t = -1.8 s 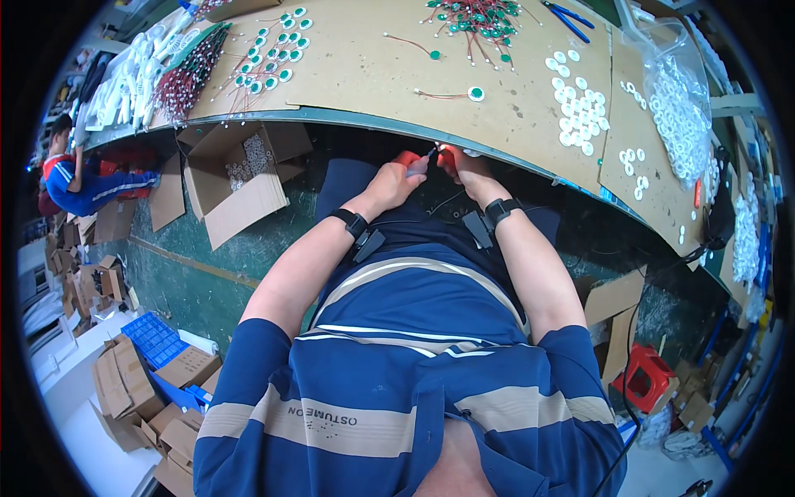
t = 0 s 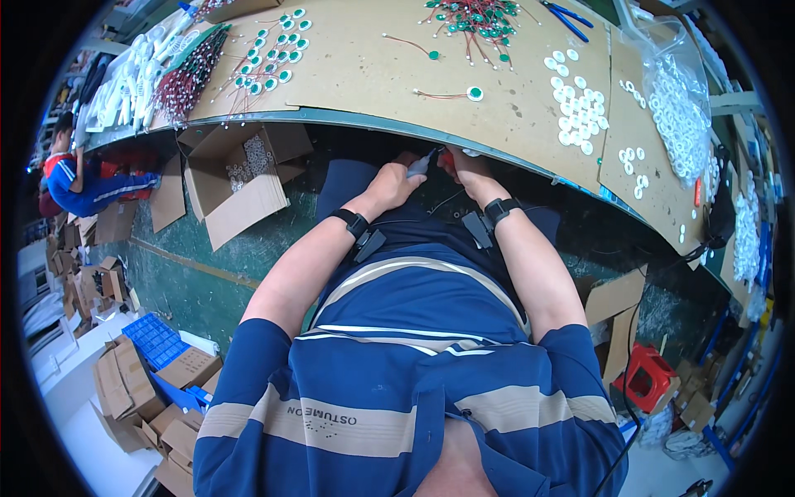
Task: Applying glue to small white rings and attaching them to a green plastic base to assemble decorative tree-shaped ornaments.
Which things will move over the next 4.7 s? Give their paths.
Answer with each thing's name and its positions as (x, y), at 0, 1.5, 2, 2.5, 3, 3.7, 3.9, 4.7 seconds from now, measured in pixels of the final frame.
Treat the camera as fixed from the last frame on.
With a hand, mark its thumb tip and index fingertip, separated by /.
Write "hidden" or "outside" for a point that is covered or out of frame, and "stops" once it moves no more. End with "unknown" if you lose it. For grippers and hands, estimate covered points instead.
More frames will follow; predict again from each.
white glue bottle with blue nozzle: hidden (421, 161) (422, 158) (423, 159) (424, 159) (491, 168) (477, 140) (579, 72)
red lighter: (446, 160) (446, 163) (446, 159) (443, 159) (451, 163) (644, 108) stops
right hand: (447, 137)/(440, 159) (447, 140)/(437, 161) (446, 137)/(438, 156) (445, 137)/(436, 156) (450, 165)/(449, 162) (646, 107)/(646, 99) (642, 107)/(645, 95) (581, 79)/(575, 62)

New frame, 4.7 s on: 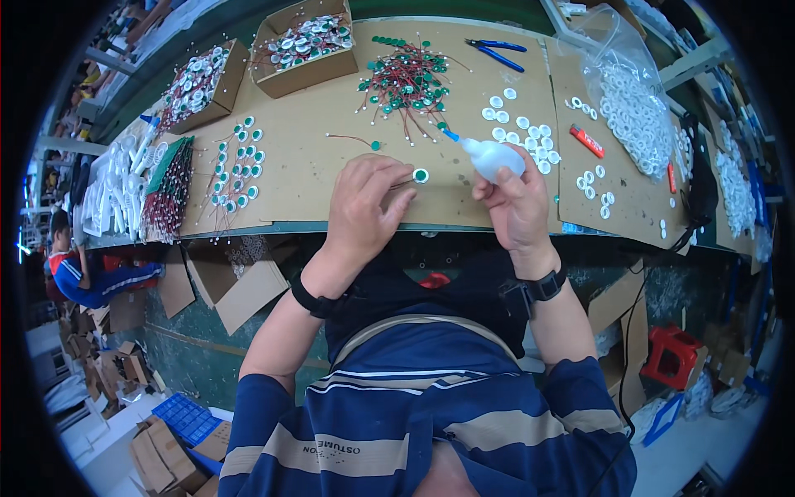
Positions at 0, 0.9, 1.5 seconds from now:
white ring with green disc and red wire: (421, 175) (412, 184) (408, 187)
right hand: (495, 171)/(492, 144) (509, 149)/(500, 140) (487, 154)/(483, 149)

